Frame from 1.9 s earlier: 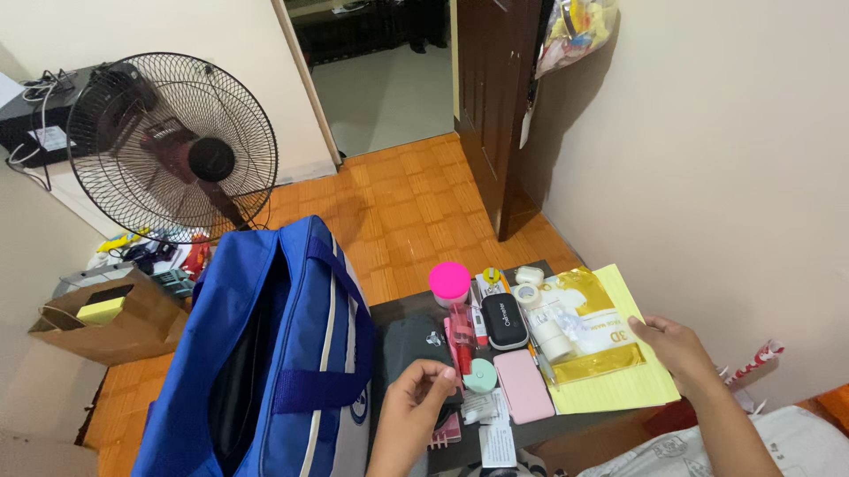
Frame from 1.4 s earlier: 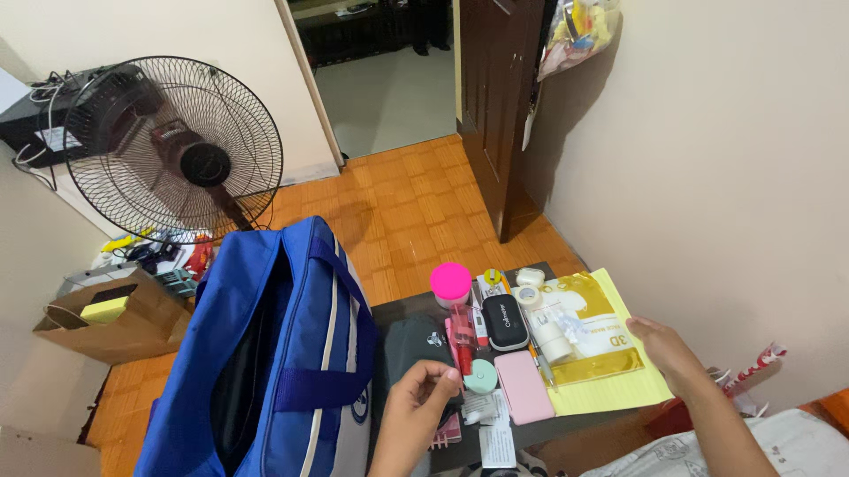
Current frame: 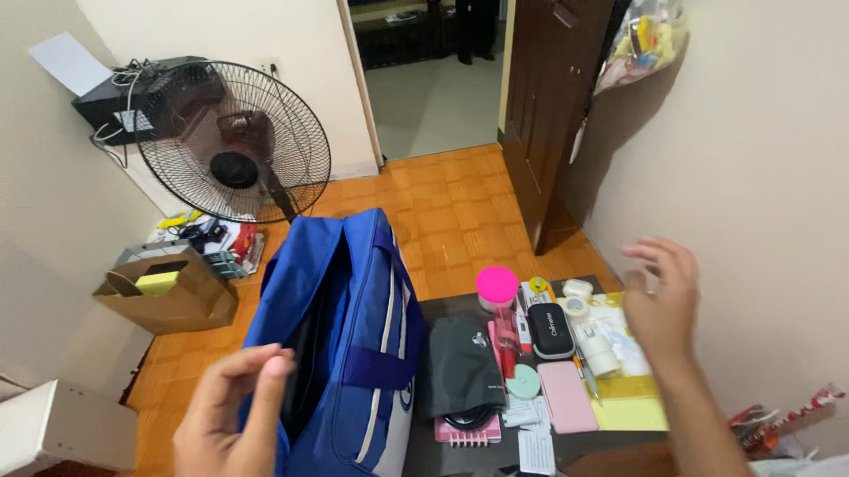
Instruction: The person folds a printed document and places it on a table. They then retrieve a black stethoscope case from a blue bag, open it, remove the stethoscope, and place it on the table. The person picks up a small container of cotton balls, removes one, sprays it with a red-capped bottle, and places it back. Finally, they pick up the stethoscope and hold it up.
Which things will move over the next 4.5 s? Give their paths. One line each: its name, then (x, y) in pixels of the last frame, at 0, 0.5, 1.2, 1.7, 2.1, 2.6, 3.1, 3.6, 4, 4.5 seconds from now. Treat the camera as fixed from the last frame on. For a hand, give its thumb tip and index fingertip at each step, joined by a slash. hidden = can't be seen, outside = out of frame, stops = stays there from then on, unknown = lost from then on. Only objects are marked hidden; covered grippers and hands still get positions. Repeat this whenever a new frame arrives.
blue duffel bag: (332, 351) (297, 362) (289, 361) (297, 357) (292, 356) (298, 366) (291, 351) (286, 347) (280, 343) (276, 345)
black zippered stethoscope case: hidden hidden (238, 335) (238, 335) (241, 335) (248, 365) (263, 389) (224, 381) (206, 365) (313, 214)
left hand: (279, 361)/(274, 351) (298, 360)/(296, 345) (270, 350)/(254, 363) (296, 365)/(254, 337) (291, 354)/(253, 345) (291, 359)/(230, 339) (304, 397)/(223, 373) (303, 394)/(204, 382) (310, 389)/(200, 389) (309, 386)/(196, 390)
right hand: (636, 269)/(628, 248) (299, 347)/(290, 341) (380, 368)/(385, 363) (372, 355)/(365, 362) (315, 366)/(286, 346) (277, 362)/(245, 350) (304, 382)/(273, 375) (292, 391)/(238, 380) (291, 363)/(238, 352) (388, 166)/(375, 148)

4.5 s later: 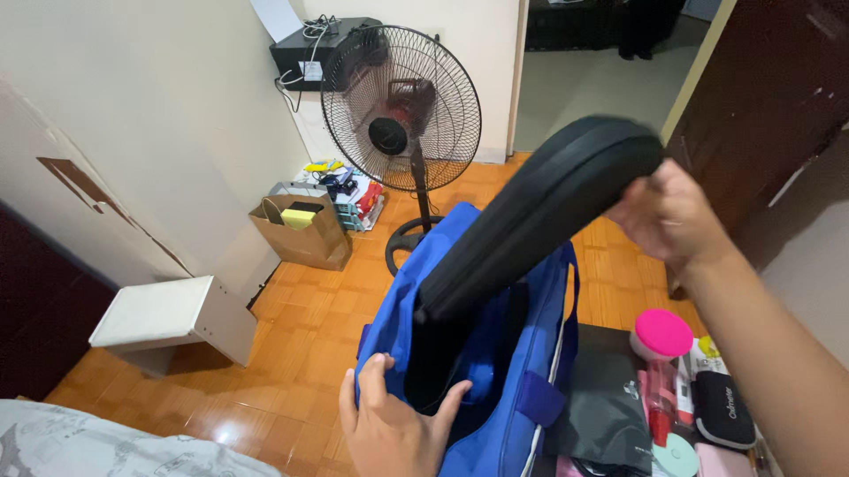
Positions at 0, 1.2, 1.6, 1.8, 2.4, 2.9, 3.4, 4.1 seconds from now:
blue duffel bag: (471, 344) outside stops
black zippered stethoscope case: (537, 215) (736, 268) (816, 396) (814, 400) (819, 438) (770, 400) (786, 392) (797, 390)
left hand: (464, 387)/(376, 357) (598, 460)/(549, 402) (729, 432)/(608, 346) (693, 389)/(564, 310) (660, 409)/(591, 360) (591, 361)/(590, 356) (608, 383)/(596, 396) (669, 447)/(646, 456)
right hand: (626, 180)/(614, 156) outside/(819, 286) outside/(796, 357) outside/(795, 369) (811, 400)/(763, 374) (752, 386)/(714, 363) (772, 380)/(733, 360) (748, 363)/(731, 345)

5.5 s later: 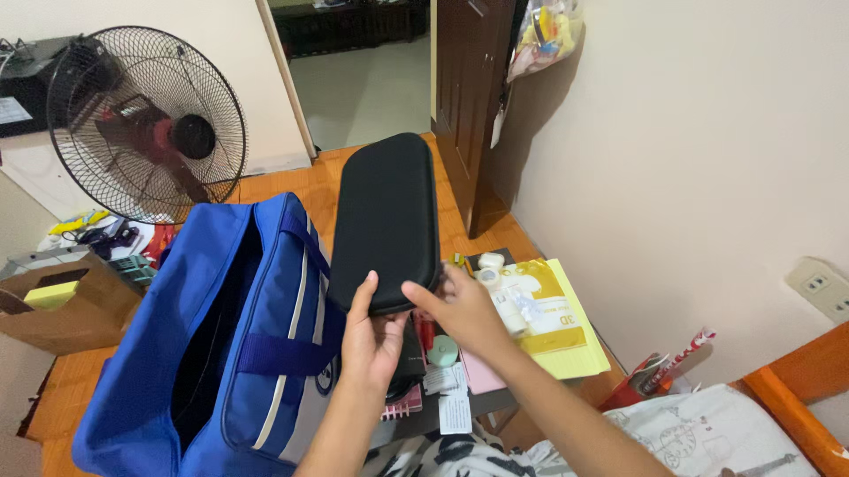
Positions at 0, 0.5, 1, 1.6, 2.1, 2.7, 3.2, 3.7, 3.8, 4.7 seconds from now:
black zippered stethoscope case: (386, 225) (384, 241) (419, 260) (432, 297) (448, 323) (491, 352) (656, 399) (485, 244) (471, 244) (435, 259)
left hand: (370, 279)/(380, 273) (368, 284)/(383, 278) (396, 310)/(408, 301) (394, 352)/(410, 344) (395, 376)/(405, 368) (398, 415)/(409, 380) (508, 421)/(533, 366) (412, 303)/(438, 287) (405, 302)/(432, 288) (459, 314)/(404, 257)
right hand: (410, 289)/(415, 275) (438, 292)/(436, 292) (486, 236)/(482, 240) (518, 205)/(512, 207) (516, 207)/(510, 218) (523, 231)/(523, 247) (422, 300)/(423, 310) (545, 239)/(491, 241) (537, 258)/(465, 253) (458, 269)/(431, 261)

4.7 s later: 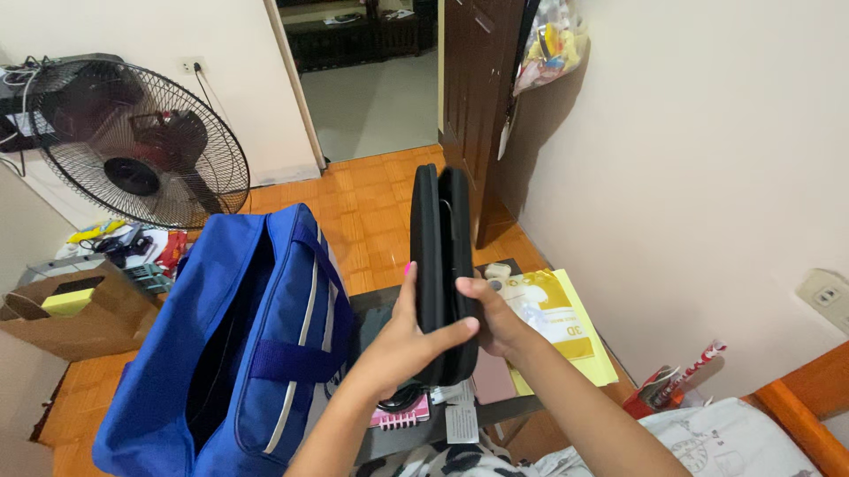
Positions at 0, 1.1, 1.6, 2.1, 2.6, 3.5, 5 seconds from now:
black zippered stethoscope case: (443, 272) (406, 272) (387, 269) (366, 253) (352, 250) (337, 247) (324, 249)
black and gold stethoscope: hidden (464, 280) (473, 271) (517, 226) (607, 168) (606, 198) (534, 269)
black molded case insert: hidden (365, 269) (357, 267) (338, 252) (330, 249) (314, 246) (301, 249)
left hand: (467, 326)/(412, 269) (332, 290)/(347, 267) (299, 280)/(325, 268) (268, 279)/(305, 261) (253, 281)/(296, 258) (240, 284)/(282, 256) (227, 292)/(269, 257)
right hand: (466, 281)/(439, 273) (470, 316)/(489, 272) (481, 271)/(495, 264) (537, 212)/(529, 214) (629, 162)/(609, 168) (615, 182)/(585, 190) (546, 255)/(536, 262)

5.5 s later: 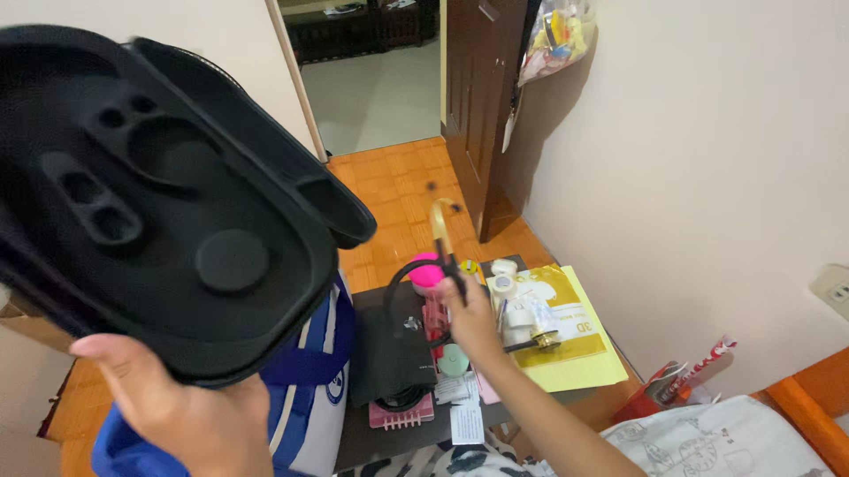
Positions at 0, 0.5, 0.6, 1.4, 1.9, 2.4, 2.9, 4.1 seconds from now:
black zippered stethoscope case: (179, 201) (185, 211) (187, 210) (212, 218) (356, 225) (406, 258) (413, 275) (363, 231)
black and gold stethoscope: (440, 291) (405, 332) (403, 331) (405, 340) (426, 370) stops
black molded case insert: (157, 205) (168, 215) (170, 213) (194, 221) (330, 229) (382, 254) (500, 182) (621, 224)
left hand: (89, 347)/(106, 264) (96, 352)/(154, 274) (100, 350)/(162, 276) (128, 342)/(180, 268) (277, 311)/(329, 266) (321, 313)/(367, 289) (336, 321)/(370, 297) (332, 317)/(307, 285)
right hand: (446, 280)/(446, 282) (396, 319)/(406, 308) (396, 320)/(405, 309) (407, 301)/(416, 283) (361, 339)/(368, 280) (405, 299)/(402, 271) (566, 192)/(538, 174) (678, 236)/(662, 219)

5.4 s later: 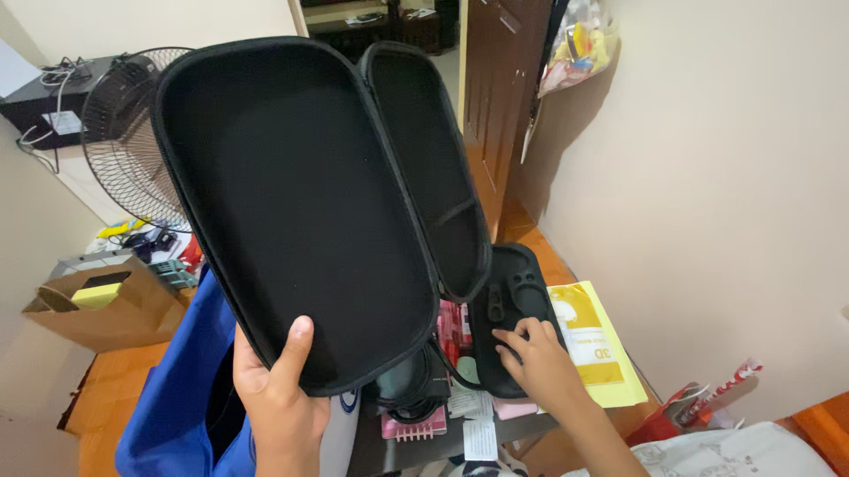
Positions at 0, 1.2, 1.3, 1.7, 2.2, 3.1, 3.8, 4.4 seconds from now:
black zippered stethoscope case: (325, 209) (419, 245) (411, 247) (424, 243) (401, 247) (391, 250) (406, 255) (478, 265)
black molded case insert: (512, 315) (510, 364) (510, 375) (510, 375) (510, 375) (510, 375) (510, 375) hidden
left hand: (307, 325)/(282, 288) (344, 313)/(355, 293) (350, 317)/(359, 292) (339, 315)/(356, 298) (344, 325)/(359, 295) (338, 327)/(357, 297) (354, 337)/(383, 316) (374, 334)/(404, 312)
right hand: (500, 352)/(497, 333) (414, 395)/(385, 351) (448, 285)/(406, 264) (392, 466)/(358, 369) (474, 270)/(464, 261) (438, 362)/(406, 341) (383, 411)/(362, 321) (366, 286)/(378, 208)

